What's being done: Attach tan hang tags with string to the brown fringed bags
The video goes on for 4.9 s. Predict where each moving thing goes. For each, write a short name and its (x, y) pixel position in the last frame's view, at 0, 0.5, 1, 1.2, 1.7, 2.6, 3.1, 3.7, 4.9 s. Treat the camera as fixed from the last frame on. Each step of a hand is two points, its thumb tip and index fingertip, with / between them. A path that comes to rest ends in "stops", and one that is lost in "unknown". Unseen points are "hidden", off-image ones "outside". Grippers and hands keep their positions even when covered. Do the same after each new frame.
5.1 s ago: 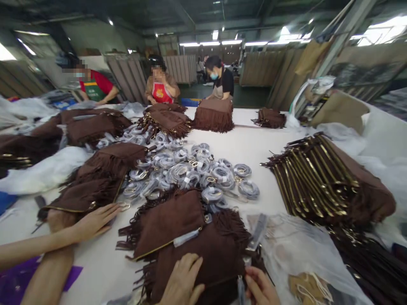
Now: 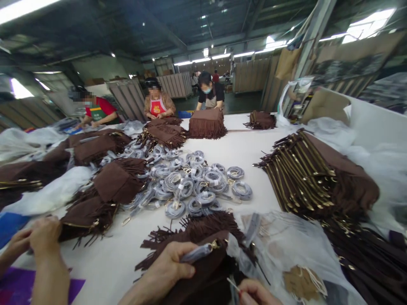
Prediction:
brown fringed bag: (200, 263) (205, 267) (209, 267) (209, 269) (201, 260) (190, 266) stops
tan hang tag with string: hidden (233, 245) (236, 244) (239, 245) (242, 252) (238, 263) (231, 260) (229, 254) (232, 257)
left hand: (195, 277)/(206, 265) (204, 279)/(218, 262) (208, 279)/(220, 263) (208, 283)/(220, 266) (204, 301)/(223, 288) (233, 266)/(236, 264) (220, 250)/(223, 260) (222, 251)/(225, 257) (231, 259)/(234, 263)

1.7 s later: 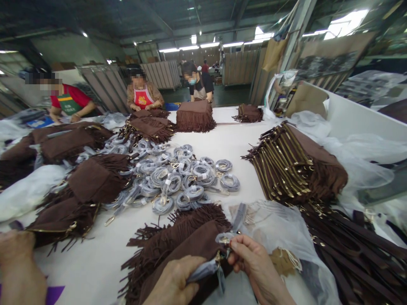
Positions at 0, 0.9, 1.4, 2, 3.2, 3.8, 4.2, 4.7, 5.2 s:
brown fringed bag: (188, 254) (176, 262) stops
tan hang tag with string: (228, 242) (224, 253) (217, 251) (215, 246) (219, 248) (218, 249) (214, 248) (234, 259) (254, 288)
left hand: (190, 293)/(210, 278) (219, 257)/(223, 254) (207, 243)/(209, 252) (209, 243)/(211, 249) (218, 250)/(220, 253) (221, 256)/(217, 260) (216, 248)/(213, 249) (217, 249)/(213, 249) (217, 244)/(213, 245)
right hand: (231, 241)/(231, 249) (228, 254)/(228, 262) (226, 258)/(223, 251) (223, 255)/(216, 254) (224, 251)/(220, 255) (225, 249)/(221, 253) (231, 263)/(230, 251) (238, 265)/(237, 267) (239, 257)/(240, 269)

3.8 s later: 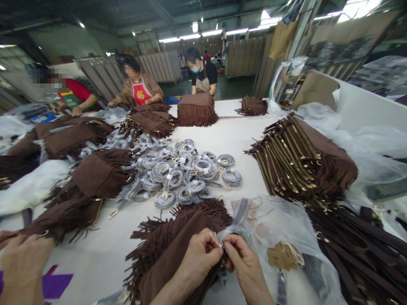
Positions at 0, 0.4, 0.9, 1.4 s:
tan hang tag with string: (219, 243) (216, 242) (236, 253) (255, 282)
left hand: (222, 250)/(218, 254) (217, 243)/(214, 244) (218, 244)/(214, 244) (218, 239)/(214, 240)
right hand: (226, 244)/(222, 248) (232, 256)/(231, 245) (239, 259)/(238, 261) (241, 252)/(241, 263)

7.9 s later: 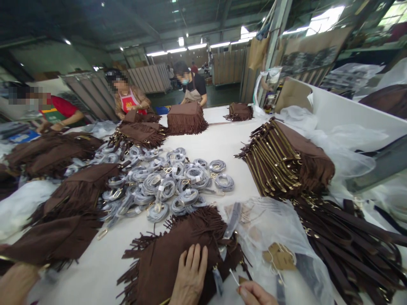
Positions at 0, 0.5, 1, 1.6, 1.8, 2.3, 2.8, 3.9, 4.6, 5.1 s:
brown fringed bag: (175, 258) (192, 264) (191, 268) (192, 259) (192, 259) (183, 257) (181, 256) (174, 249) stops
tan hang tag with string: hidden hidden hidden (216, 247) (215, 247) (214, 244) (212, 246) (215, 250) (210, 240) (205, 234)
left hand: (202, 266)/(208, 251) (176, 243)/(176, 242) (191, 271)/(202, 238) (198, 279)/(210, 239) (202, 278)/(212, 237) (204, 279)/(215, 237) (202, 281)/(213, 250) (212, 249)/(218, 248) (202, 222)/(197, 228) (202, 223)/(199, 229)

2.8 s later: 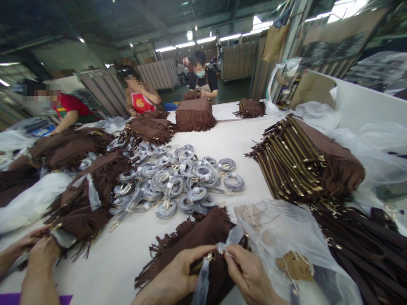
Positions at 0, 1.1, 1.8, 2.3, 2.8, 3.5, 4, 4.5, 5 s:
brown fringed bag: (194, 263) (187, 256) stops
tan hang tag with string: (224, 251) (226, 255) (221, 244) (217, 238) (216, 237) (218, 241) (223, 249) (231, 278) (219, 259)
left hand: (215, 289)/(226, 256) (224, 255)/(230, 253) (213, 225)/(208, 230) (214, 226)/(210, 231) (212, 225)/(209, 229) (222, 235)/(218, 240) (216, 232)/(212, 235) (218, 235)/(212, 241) (215, 272)/(220, 276)
right hand: (228, 258)/(222, 260) (232, 264)/(225, 258) (232, 254)/(229, 246) (222, 241)/(217, 250) (220, 240)/(219, 252) (226, 238)/(223, 247) (236, 274)/(233, 264) unknown

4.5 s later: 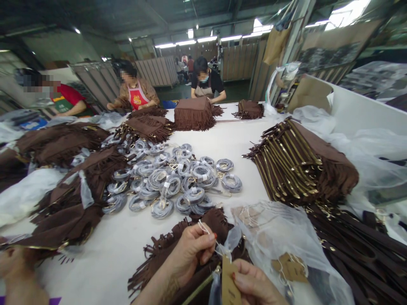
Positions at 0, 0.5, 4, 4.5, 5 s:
tan hang tag with string: (230, 281) (217, 262) hidden hidden hidden
tan hang tag with string: hidden hidden hidden (283, 266) (268, 289)
left hand: (217, 237)/(210, 244) (214, 276)/(218, 280) unknown

